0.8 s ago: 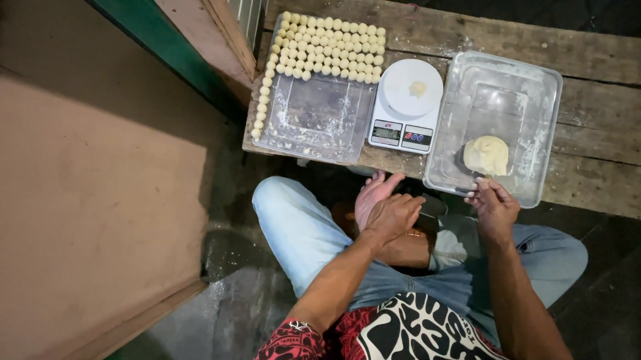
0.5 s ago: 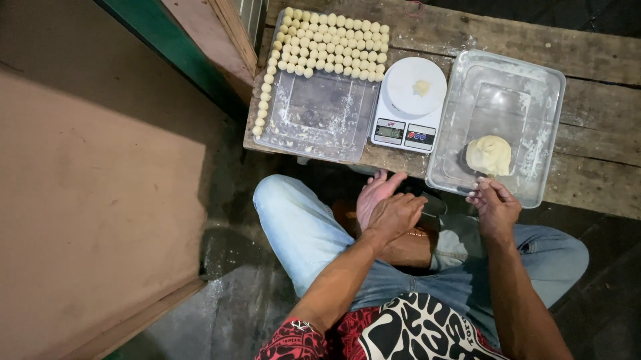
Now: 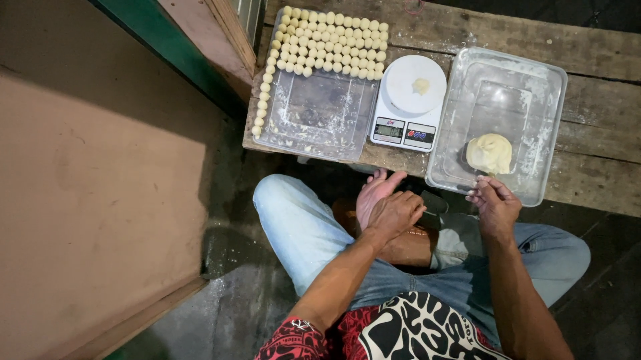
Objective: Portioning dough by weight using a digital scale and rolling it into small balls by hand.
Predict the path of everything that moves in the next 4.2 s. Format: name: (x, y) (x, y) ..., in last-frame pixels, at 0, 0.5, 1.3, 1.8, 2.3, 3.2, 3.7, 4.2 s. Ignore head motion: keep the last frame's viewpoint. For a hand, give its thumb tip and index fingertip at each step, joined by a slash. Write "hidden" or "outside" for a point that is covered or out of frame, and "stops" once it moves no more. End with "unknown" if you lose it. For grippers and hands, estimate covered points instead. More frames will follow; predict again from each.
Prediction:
small piece of pale dough: (421, 86) (421, 86) (421, 86) (422, 82) (422, 132) hidden hidden hidden
left hand: (422, 207)/(417, 206) (422, 205)/(410, 203) (423, 200)/(409, 199) (417, 197)/(404, 195) (413, 190)/(404, 188) (409, 186)/(407, 168) (417, 216)/(406, 192) (392, 207)/(394, 195)
right hand: (482, 181)/(484, 178) (479, 180)/(482, 180) (426, 107)/(438, 96) (420, 83)/(425, 78) (423, 137)/(430, 128) (386, 219)/(385, 172) (402, 204)/(405, 156) (393, 230)/(387, 182)

